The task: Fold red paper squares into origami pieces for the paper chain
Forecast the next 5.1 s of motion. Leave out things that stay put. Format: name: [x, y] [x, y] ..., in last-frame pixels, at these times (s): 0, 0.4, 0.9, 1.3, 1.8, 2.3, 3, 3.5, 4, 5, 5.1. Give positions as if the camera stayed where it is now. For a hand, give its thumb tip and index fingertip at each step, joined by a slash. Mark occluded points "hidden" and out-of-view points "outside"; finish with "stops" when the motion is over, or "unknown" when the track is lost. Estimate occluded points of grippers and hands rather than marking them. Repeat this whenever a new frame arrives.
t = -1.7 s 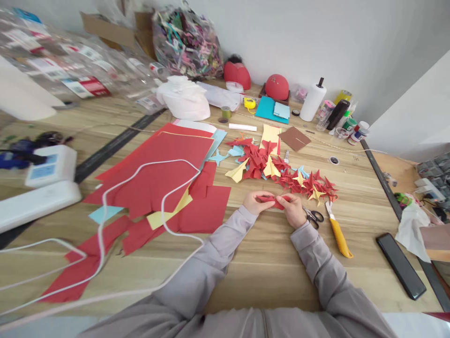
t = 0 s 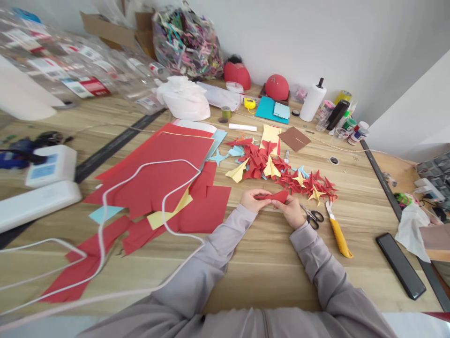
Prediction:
folded red origami paper: [276, 196] [276, 196] [276, 193] [277, 195] [278, 197] [277, 197] [277, 194] [279, 194] [284, 194] stops
left hand: [272, 200]/[272, 195] [272, 199]/[270, 193] [271, 198]/[268, 191] [272, 199]/[270, 191] [273, 203]/[272, 190] [274, 203]/[271, 190] [273, 201]/[268, 191] [272, 197]/[267, 189] [271, 195]/[270, 190] [268, 188]/[266, 190] [267, 187]/[267, 190]
right hand: [272, 201]/[273, 202] [272, 201]/[276, 201] [276, 198]/[282, 198] [273, 200]/[275, 202] [271, 203]/[272, 203] [272, 203]/[276, 203] [274, 200]/[276, 200] [275, 200]/[275, 200] [277, 197]/[279, 196] stops

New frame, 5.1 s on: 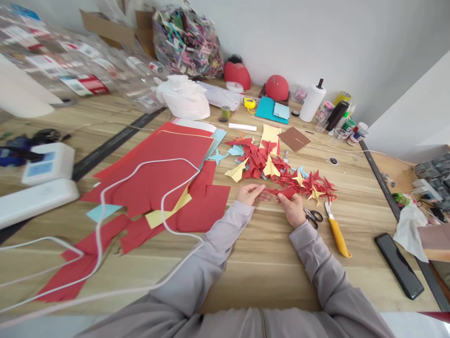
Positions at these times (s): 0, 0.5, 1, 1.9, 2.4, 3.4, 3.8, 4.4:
left hand: [267, 187]/[266, 190] [267, 186]/[267, 190] [269, 189]/[268, 191] [272, 197]/[271, 193] [273, 201]/[269, 198] [278, 199]/[275, 194] stops
right hand: [279, 195]/[279, 197] [279, 195]/[279, 196] [281, 194]/[281, 195] [277, 199]/[282, 184] [274, 202]/[276, 197] stops

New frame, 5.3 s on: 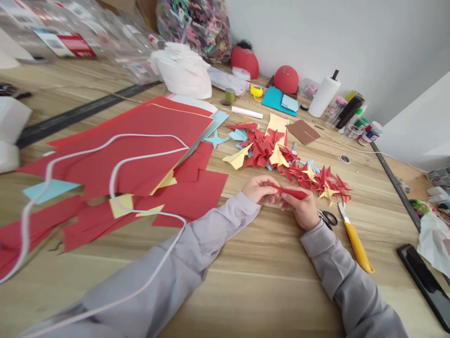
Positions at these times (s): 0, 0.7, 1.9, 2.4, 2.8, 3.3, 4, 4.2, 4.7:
left hand: [281, 192]/[279, 188] [286, 196]/[280, 190] [284, 191]/[282, 187] [281, 189]/[283, 186] [279, 189]/[283, 187] [277, 187]/[280, 184] [276, 185]/[281, 182] [274, 183]/[279, 181] [280, 187]/[277, 183]
right hand: [283, 195]/[280, 189] [283, 195]/[281, 191] [285, 192]/[284, 189] [285, 192]/[287, 188] stops

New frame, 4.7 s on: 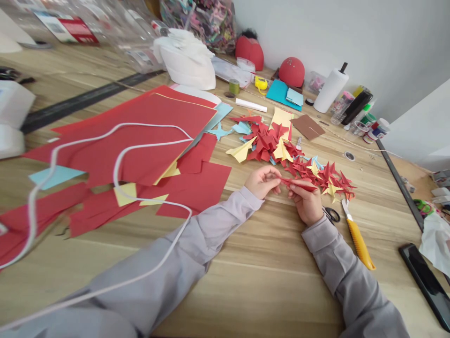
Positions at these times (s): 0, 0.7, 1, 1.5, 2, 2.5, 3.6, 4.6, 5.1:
folded red origami paper: [300, 185] [300, 184] [301, 184] [301, 185] [300, 185] [299, 186] [292, 187] [284, 198] [285, 201]
left hand: [284, 182]/[280, 177] [278, 178]/[279, 177] [283, 179]/[279, 176] [284, 179]/[279, 177] [287, 188]/[288, 179] [288, 187]/[287, 186] [285, 186]/[281, 176] [290, 189]/[282, 183] [290, 188]/[285, 181]
right hand: [291, 187]/[293, 182] [290, 187]/[292, 182] [291, 186]/[294, 181] [291, 186]/[294, 182] [289, 189]/[290, 184] [290, 189]/[292, 186] [305, 181]/[307, 169] [281, 193]/[285, 189] [280, 193]/[285, 192]

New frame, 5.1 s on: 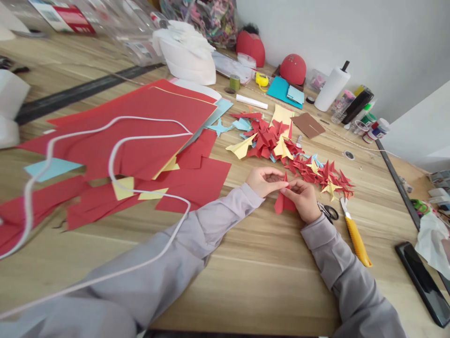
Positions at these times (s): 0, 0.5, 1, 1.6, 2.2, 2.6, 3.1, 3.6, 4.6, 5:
left hand: [290, 185]/[285, 179] [291, 188]/[284, 180] [292, 187]/[285, 184] [293, 186]/[285, 186] [291, 181]/[283, 189] [289, 180]/[281, 186] [290, 178]/[283, 180] [286, 171]/[282, 180] [289, 186]/[286, 183] [291, 187]/[286, 187]
right hand: [280, 190]/[285, 189] [279, 192]/[281, 192] [282, 193]/[281, 193] [280, 194]/[280, 194] [281, 191]/[282, 195] [281, 191]/[281, 194] [281, 191]/[281, 195] [281, 191]/[282, 194] [284, 189]/[285, 191] [288, 184]/[285, 194]

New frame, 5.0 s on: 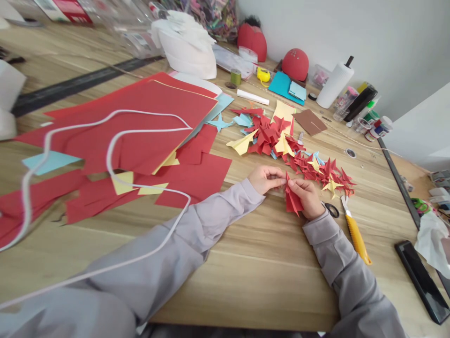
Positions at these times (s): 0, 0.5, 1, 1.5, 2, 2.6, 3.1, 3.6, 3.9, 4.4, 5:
folded red origami paper: [292, 197] [292, 199] [291, 200] [291, 200] [288, 200] [288, 201] [286, 199] [286, 192] [293, 188] [296, 173] [296, 175]
left hand: [292, 184]/[286, 184] [290, 184]/[286, 184] [287, 182]/[284, 185] [291, 180]/[283, 185] [290, 176]/[284, 182] [293, 181]/[286, 178] [289, 166]/[283, 178] [288, 169]/[279, 171] [287, 175]/[279, 169] [288, 181]/[282, 176] [292, 189]/[285, 187]
right hand: [289, 181]/[285, 191] [286, 184]/[286, 191] [284, 185]/[284, 193] [284, 187]/[282, 191] [281, 189]/[281, 190] [281, 189]/[280, 192] [280, 189]/[279, 193] [280, 189]/[280, 188] [288, 183]/[286, 184] [307, 175]/[294, 181] [289, 184]/[289, 186]

